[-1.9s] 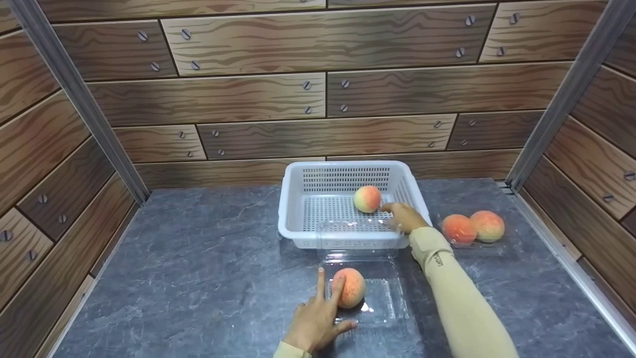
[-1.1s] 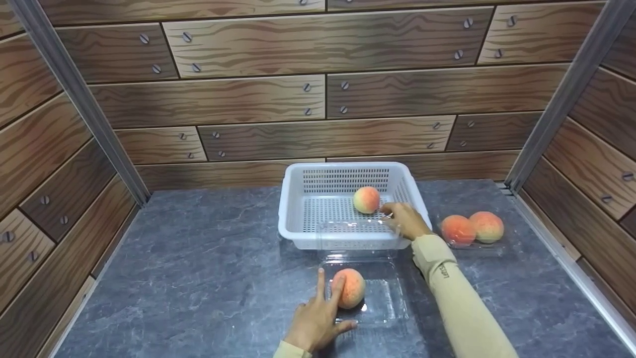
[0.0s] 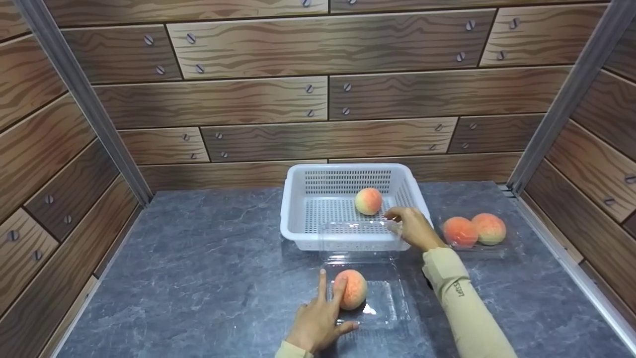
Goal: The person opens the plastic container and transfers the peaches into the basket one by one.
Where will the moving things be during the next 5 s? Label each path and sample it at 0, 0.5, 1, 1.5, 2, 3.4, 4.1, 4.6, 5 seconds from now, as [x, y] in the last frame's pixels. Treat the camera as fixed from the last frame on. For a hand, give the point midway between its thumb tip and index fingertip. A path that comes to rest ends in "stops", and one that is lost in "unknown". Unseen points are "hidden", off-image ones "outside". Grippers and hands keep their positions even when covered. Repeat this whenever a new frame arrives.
right hand: [392, 225] [397, 227] [405, 228] [406, 228] [408, 231] [410, 238] [417, 243] [415, 241] [416, 247]

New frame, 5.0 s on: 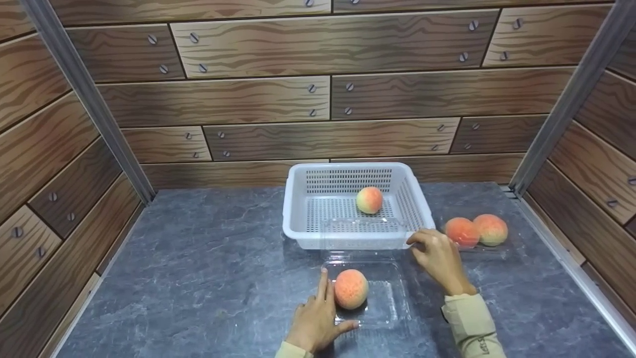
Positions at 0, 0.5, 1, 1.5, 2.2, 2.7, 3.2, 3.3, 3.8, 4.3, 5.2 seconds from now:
right hand: [417, 248] [414, 250] [408, 248] [403, 250] [387, 254] [379, 259] [371, 265] [370, 266] [365, 271] [362, 273] [356, 281]

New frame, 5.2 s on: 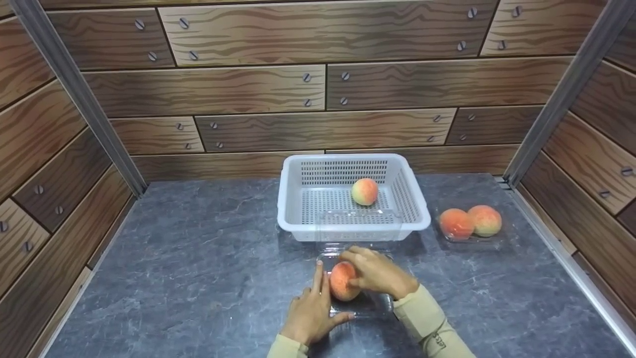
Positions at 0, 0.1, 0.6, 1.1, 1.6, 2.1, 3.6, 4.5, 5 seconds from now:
red and yellow peach: [346, 281] [346, 281] [345, 282] [345, 284] [358, 285] [368, 285] [366, 291] [372, 280] [375, 278]
right hand: [351, 273] [351, 274] [348, 278] [346, 283] [363, 284] [372, 284] [363, 291] [374, 282] [378, 280]

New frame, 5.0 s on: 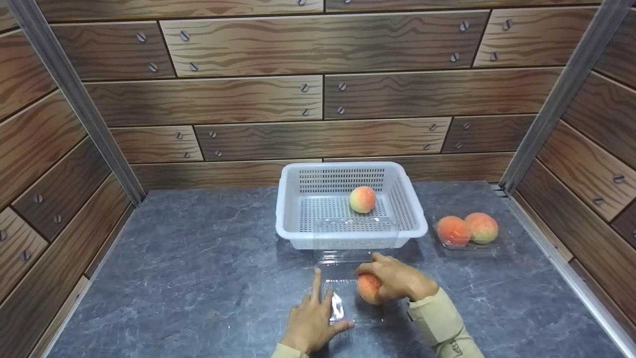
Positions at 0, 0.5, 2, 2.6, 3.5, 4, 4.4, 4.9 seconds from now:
red and yellow peach: [373, 286] [378, 282] [396, 268] [404, 262] [411, 253] [412, 251] [413, 248] [414, 237]
right hand: [376, 288] [381, 285] [399, 271] [405, 266] [412, 255] [413, 253] [414, 249] [413, 239]

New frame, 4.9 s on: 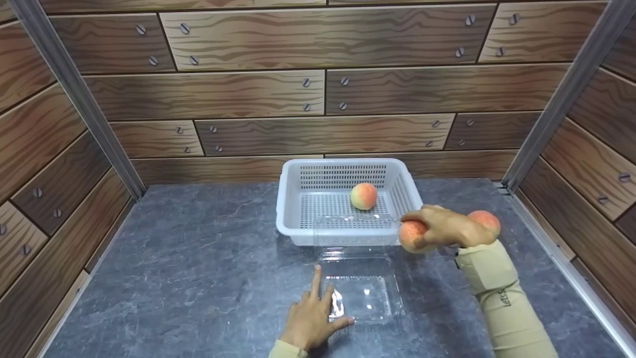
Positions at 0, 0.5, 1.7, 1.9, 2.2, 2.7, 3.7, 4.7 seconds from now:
red and yellow peach: [415, 235] [415, 225] [406, 218] [404, 216] [402, 214] [399, 211] [394, 215] [385, 219]
right hand: [414, 237] [414, 228] [406, 219] [403, 216] [400, 214] [400, 213] [393, 215] [386, 217]

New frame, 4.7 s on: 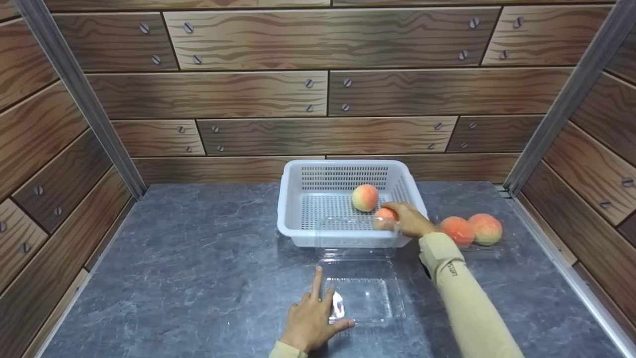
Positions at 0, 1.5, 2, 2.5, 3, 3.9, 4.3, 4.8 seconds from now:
right hand: [387, 219] [383, 222] [383, 222] [383, 222] [387, 218] [388, 218] [392, 218] [400, 224]

